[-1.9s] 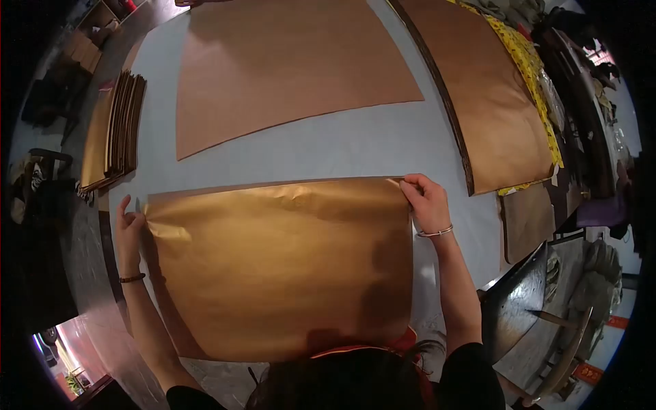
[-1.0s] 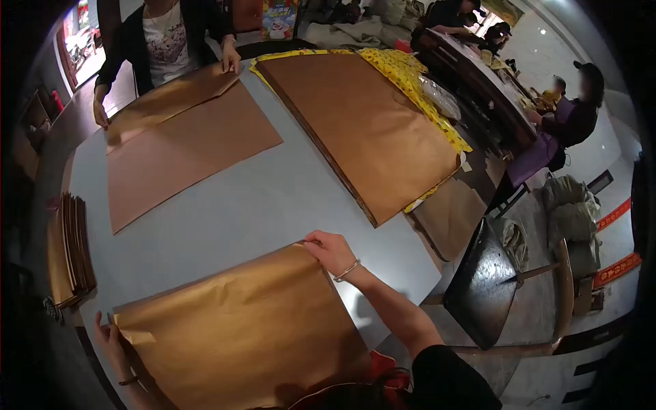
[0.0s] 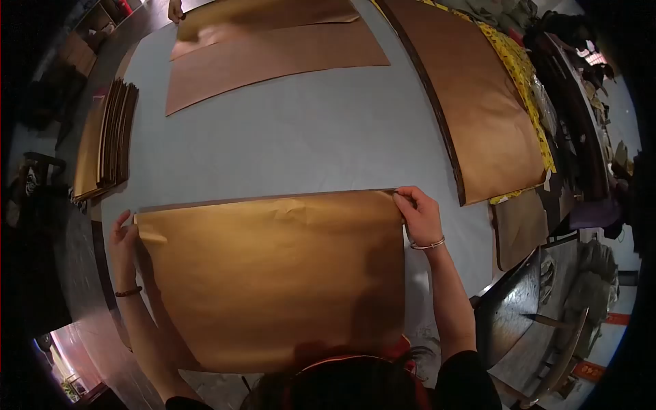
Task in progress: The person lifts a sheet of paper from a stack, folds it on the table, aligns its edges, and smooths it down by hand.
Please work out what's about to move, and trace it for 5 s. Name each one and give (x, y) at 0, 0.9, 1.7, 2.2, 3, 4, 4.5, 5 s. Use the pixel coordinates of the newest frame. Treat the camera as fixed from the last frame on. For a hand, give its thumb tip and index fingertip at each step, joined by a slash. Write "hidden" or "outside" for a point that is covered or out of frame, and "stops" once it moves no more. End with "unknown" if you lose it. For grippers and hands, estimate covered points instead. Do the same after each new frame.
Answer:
large golden-brown paper sheet: (275, 283) (267, 276) (264, 276) (263, 274) (253, 274) (260, 273) (282, 276) (284, 274)

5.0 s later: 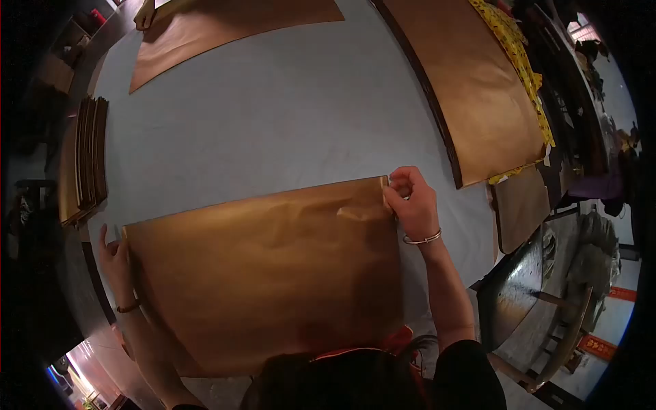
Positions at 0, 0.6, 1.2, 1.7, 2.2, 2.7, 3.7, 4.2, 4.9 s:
large golden-brown paper sheet: (269, 281) (260, 283) (253, 289) (253, 290) (256, 296) (264, 291) (273, 282) (268, 279) (261, 289)
left hand: (121, 239)/(105, 224) (123, 239)/(125, 236) (133, 241)/(132, 229) (178, 241)/(138, 226) (179, 242)/(150, 222) (177, 240)/(149, 220) (177, 239)/(150, 218) (177, 238)/(149, 217) (177, 251)/(148, 229)
right hand: (389, 188)/(394, 176) (388, 186)/(387, 184) (386, 186)/(384, 181) (386, 187)/(384, 182) (284, 223)/(279, 201) (217, 256)/(218, 208) (510, 281)/(530, 253) (472, 334)/(459, 341) (345, 350)/(347, 346)

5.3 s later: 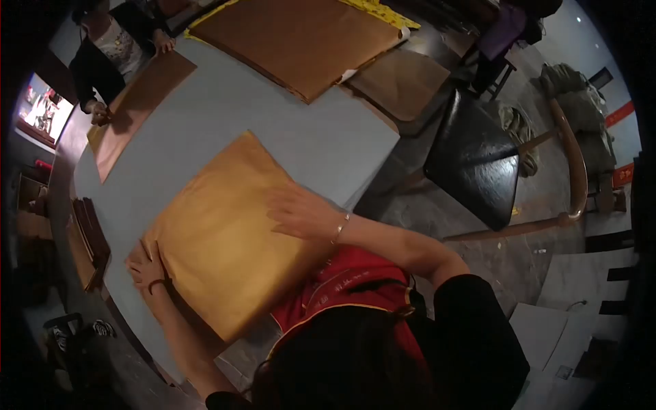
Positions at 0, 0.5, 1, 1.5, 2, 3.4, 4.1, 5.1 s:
large golden-brown paper sheet: (234, 234) (234, 236) (218, 247) (216, 255) (205, 269) (215, 254) (219, 252) (211, 271)
right hand: (278, 231)/(273, 215) (284, 197)/(274, 181) (212, 186)/(211, 158) (223, 177)/(222, 146) stops

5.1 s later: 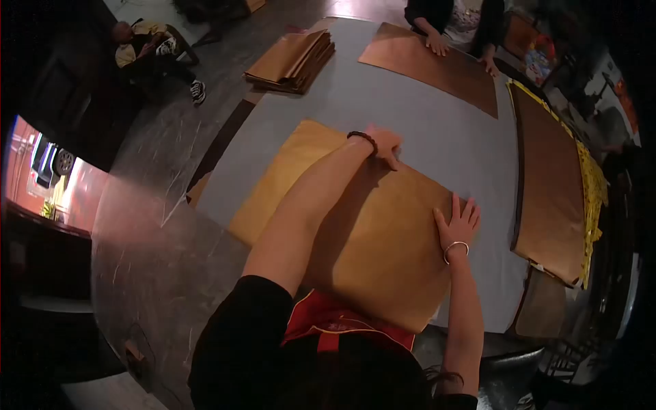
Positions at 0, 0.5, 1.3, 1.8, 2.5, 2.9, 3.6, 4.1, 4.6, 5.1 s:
large golden-brown paper sheet: (344, 223) (343, 222) (368, 232) (362, 238) (369, 229) (459, 118) (408, 195) (415, 199) (392, 192) (405, 190)
left hand: (393, 168)/(393, 148) (396, 173)/(395, 155) (383, 170)/(385, 164) (379, 180)/(381, 177) (379, 155)/(381, 155) (424, 43)/(437, 43) (376, 246)/(383, 241) (377, 247)/(382, 241) (372, 246)/(372, 242) (378, 247)/(381, 242)

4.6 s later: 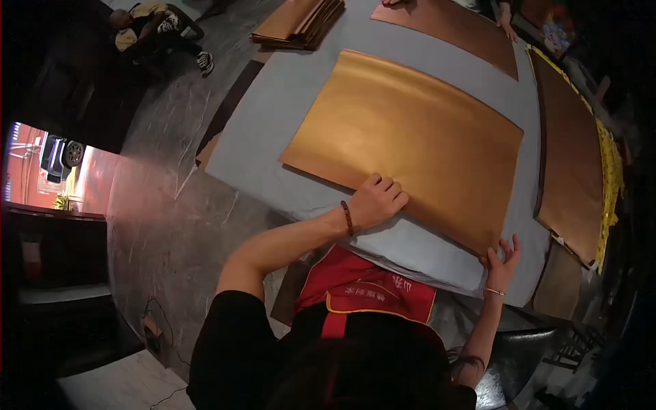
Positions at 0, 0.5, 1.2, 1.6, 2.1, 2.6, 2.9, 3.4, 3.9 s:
large golden-brown paper sheet: (412, 146) (426, 143) (438, 146) (435, 158) (438, 158) (431, 156) (423, 155) (414, 147) (420, 143)
left hand: (391, 203)/(392, 198) (398, 204)/(402, 197) (399, 200)/(402, 195) (392, 215)/(397, 208) (390, 214)/(396, 209) (345, 174)/(341, 150) (315, 160)/(307, 135) (462, 136)/(449, 105) (432, 104)/(424, 81)
right hand: (493, 247)/(514, 235) (469, 219)/(479, 194) (439, 224)/(447, 191) (435, 233)/(445, 200) stops

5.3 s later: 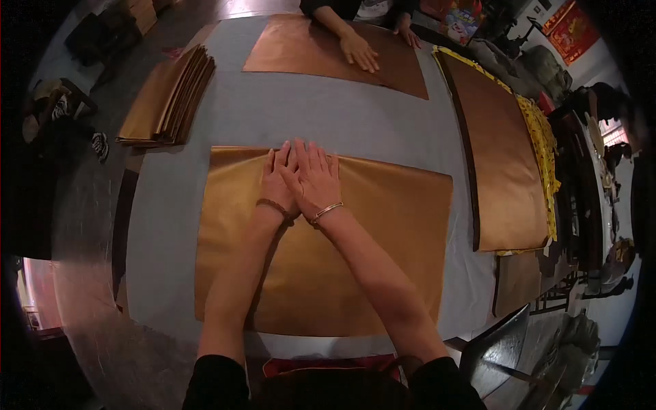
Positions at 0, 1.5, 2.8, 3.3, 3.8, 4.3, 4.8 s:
left hand: (309, 181)/(309, 150) (317, 178)/(311, 151) (358, 206)/(338, 171) (246, 167)/(225, 145) (385, 198)/(365, 164) (239, 163)/(218, 144) (238, 233)/(219, 212)
right hand: (284, 171)/(303, 141) (357, 186)/(365, 158) (411, 190)/(419, 167) (412, 190)/(420, 167) (411, 190)/(419, 167) (414, 194)/(421, 171) unknown

